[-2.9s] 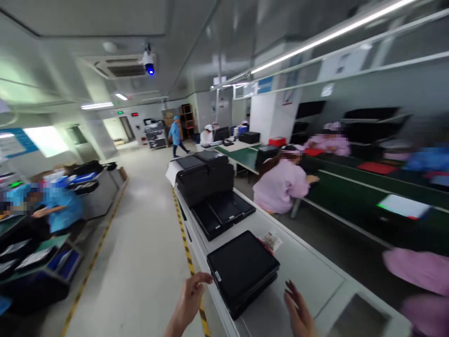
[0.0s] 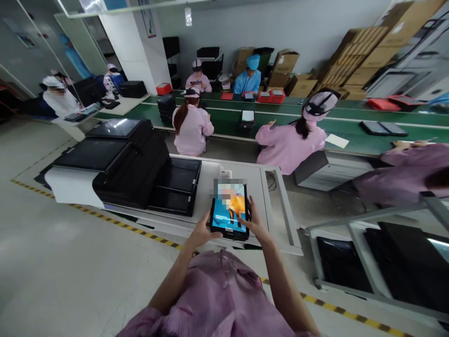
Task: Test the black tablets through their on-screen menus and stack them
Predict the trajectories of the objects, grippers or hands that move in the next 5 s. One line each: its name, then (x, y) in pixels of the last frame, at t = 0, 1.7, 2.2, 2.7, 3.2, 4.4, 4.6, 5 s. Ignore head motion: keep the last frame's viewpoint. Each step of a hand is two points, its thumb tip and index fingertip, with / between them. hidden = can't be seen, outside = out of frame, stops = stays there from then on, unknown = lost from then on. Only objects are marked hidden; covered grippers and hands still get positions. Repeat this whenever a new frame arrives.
right hand: (238, 213)/(249, 195) (237, 218)/(251, 206) (224, 221)/(220, 210) (233, 217)/(231, 210) (230, 219)/(229, 212) (242, 216)/(244, 202) (246, 210)/(253, 198) (242, 210)/(250, 199)

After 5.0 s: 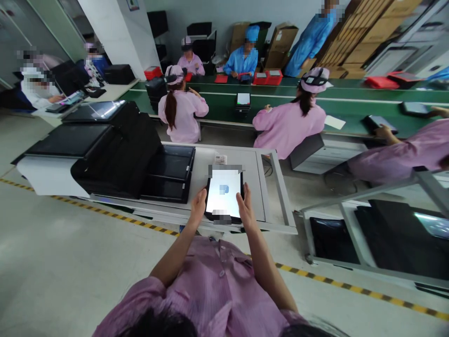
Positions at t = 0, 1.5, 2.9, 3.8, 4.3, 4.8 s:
left hand: (205, 190)/(208, 188) (210, 189)/(210, 187) (203, 193)/(207, 195) (205, 192)/(209, 194) (214, 220)/(210, 197) (214, 220)/(209, 198)
right hand: (237, 193)/(245, 182) (226, 198)/(222, 189) (247, 197)/(242, 190) (240, 202)/(248, 190) (228, 182)/(225, 177) (245, 182)/(247, 175)

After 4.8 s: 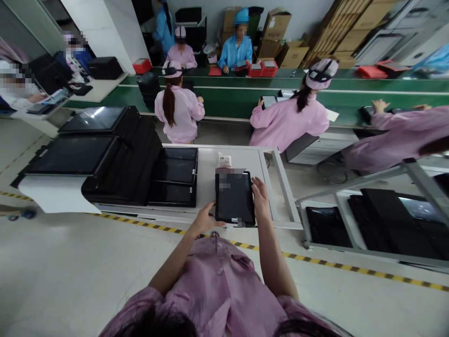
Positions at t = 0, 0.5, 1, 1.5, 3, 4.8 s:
black tablet: (234, 198) (235, 197) (234, 196) (235, 198) (235, 199) (261, 163)
left hand: (225, 224)/(218, 201) (224, 224)/(218, 203) (225, 225)/(218, 202) (224, 224)/(216, 202) (221, 222)/(215, 203) (221, 193)/(218, 188)
right hand: (253, 184)/(254, 177) (252, 187)/(252, 178) (249, 187)/(252, 178) (243, 183)/(240, 177) (243, 192)/(237, 185) (271, 157)/(272, 156)

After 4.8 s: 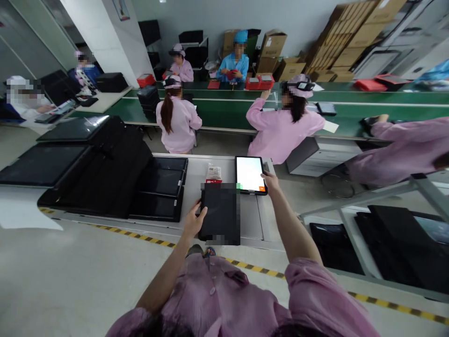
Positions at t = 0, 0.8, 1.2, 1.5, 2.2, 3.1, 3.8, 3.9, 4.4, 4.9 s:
right hand: (261, 168)/(262, 167) (232, 203)/(236, 192) (231, 210)/(238, 197) (230, 211)/(239, 197) (239, 207)/(239, 198) (225, 237)/(239, 209) (225, 229)/(239, 207) (226, 228)/(239, 207) (214, 230)/(208, 221) (226, 231)/(220, 222)

